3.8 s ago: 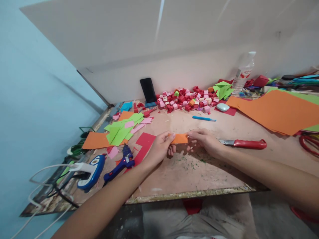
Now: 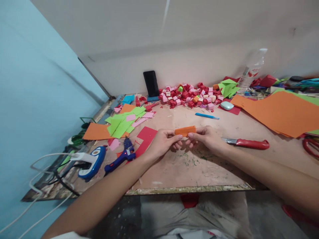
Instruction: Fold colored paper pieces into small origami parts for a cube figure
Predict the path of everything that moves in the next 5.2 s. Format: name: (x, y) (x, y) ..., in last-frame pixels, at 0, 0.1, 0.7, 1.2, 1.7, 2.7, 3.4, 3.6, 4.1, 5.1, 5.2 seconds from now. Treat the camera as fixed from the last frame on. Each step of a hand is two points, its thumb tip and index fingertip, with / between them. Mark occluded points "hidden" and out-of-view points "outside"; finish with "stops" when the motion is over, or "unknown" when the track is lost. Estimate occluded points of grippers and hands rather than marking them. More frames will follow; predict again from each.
small folded orange paper: (185, 131) (186, 132) (185, 136) (185, 135) (185, 135) (187, 135) (185, 134) (185, 134) (184, 137) (184, 139) (183, 140)
left hand: (185, 135)/(181, 143) (186, 136)/(181, 143) (184, 133)/(182, 136) (183, 133)/(181, 135) (182, 132)/(181, 135) (189, 143)/(184, 141) (183, 134)/(181, 130) (183, 133)/(181, 132) (185, 139)/(181, 133) (187, 141)/(182, 135) (186, 140)/(182, 136)
right hand: (187, 135)/(186, 141) (187, 134)/(186, 140) (187, 132)/(186, 140) (187, 132)/(186, 139) (187, 134)/(186, 140) (189, 132)/(188, 132) (189, 135)/(187, 135) (188, 136)/(188, 137) (188, 137)/(187, 140) (189, 139)/(185, 141) (188, 140)/(184, 140)

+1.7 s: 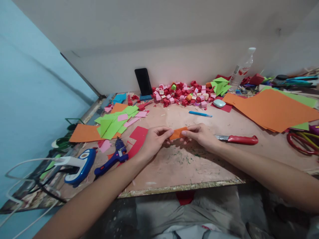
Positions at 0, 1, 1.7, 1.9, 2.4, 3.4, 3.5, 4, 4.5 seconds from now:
small folded orange paper: (178, 133) (180, 133) (179, 132) (178, 133) (177, 136) (177, 138) (177, 139) (177, 142) (178, 136)
left hand: (175, 130)/(174, 134) (182, 142)/(177, 139) (176, 133)/(174, 129) (176, 132)/(174, 130) (178, 137)/(175, 131) (180, 140)/(175, 134) (180, 139)/(175, 135) (178, 141)/(177, 139) (179, 135)/(176, 131)
right hand: (180, 132)/(180, 138) (182, 130)/(181, 131) (182, 133)/(181, 133) (181, 134)/(182, 135) (181, 136)/(181, 139) (182, 138)/(179, 140) (182, 139)/(178, 139) (180, 135)/(177, 140) (181, 134)/(181, 135)

